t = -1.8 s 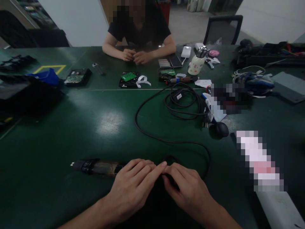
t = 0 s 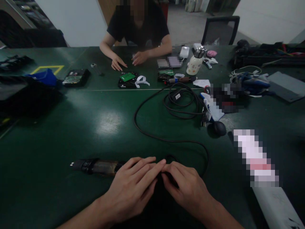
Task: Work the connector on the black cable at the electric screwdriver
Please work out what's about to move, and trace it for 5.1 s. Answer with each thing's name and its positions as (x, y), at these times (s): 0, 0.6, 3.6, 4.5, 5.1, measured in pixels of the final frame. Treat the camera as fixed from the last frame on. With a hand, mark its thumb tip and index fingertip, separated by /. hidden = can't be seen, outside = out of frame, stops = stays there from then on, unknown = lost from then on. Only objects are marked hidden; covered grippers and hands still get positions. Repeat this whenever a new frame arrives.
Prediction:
black electric screwdriver: (115, 169) (115, 168) (89, 153) (111, 167) (111, 166)
black cable with connector: (171, 141) (172, 142) (157, 118) (174, 159) (173, 142)
left hand: (156, 177)/(165, 163) (155, 175)/(165, 161) (124, 155)/(126, 145) (151, 171)/(157, 162) (152, 171)/(157, 164)

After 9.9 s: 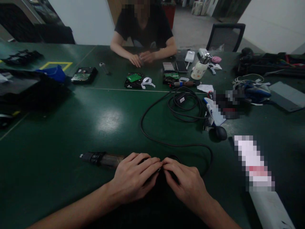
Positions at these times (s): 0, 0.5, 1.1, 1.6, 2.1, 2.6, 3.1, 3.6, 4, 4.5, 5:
black electric screwdriver: (117, 162) (117, 161) (117, 162) (117, 162) (117, 162) (117, 162) (117, 161) (116, 164) (114, 172) (111, 180) (112, 176)
black cable with connector: (176, 146) (176, 145) (176, 146) (176, 146) (176, 146) (176, 146) (176, 146) (177, 147) (180, 154) (182, 158) (181, 157)
left hand: (158, 171)/(163, 163) (157, 171)/(163, 163) (158, 169)/(160, 165) (158, 171)/(162, 164) (158, 170)/(161, 164) (158, 171)/(161, 164) (158, 170)/(163, 164) (158, 171)/(159, 166) (157, 176)/(157, 168) (158, 182)/(160, 172) (157, 180)/(160, 171)
right hand: (168, 171)/(162, 169) (169, 171)/(164, 168) (169, 171)/(164, 167) (169, 170)/(165, 167) (170, 170)/(164, 167) (170, 171)/(164, 167) (170, 170)/(164, 167) (169, 172)/(165, 167) (166, 177)/(164, 172) (168, 180)/(165, 177) (167, 180)/(165, 177)

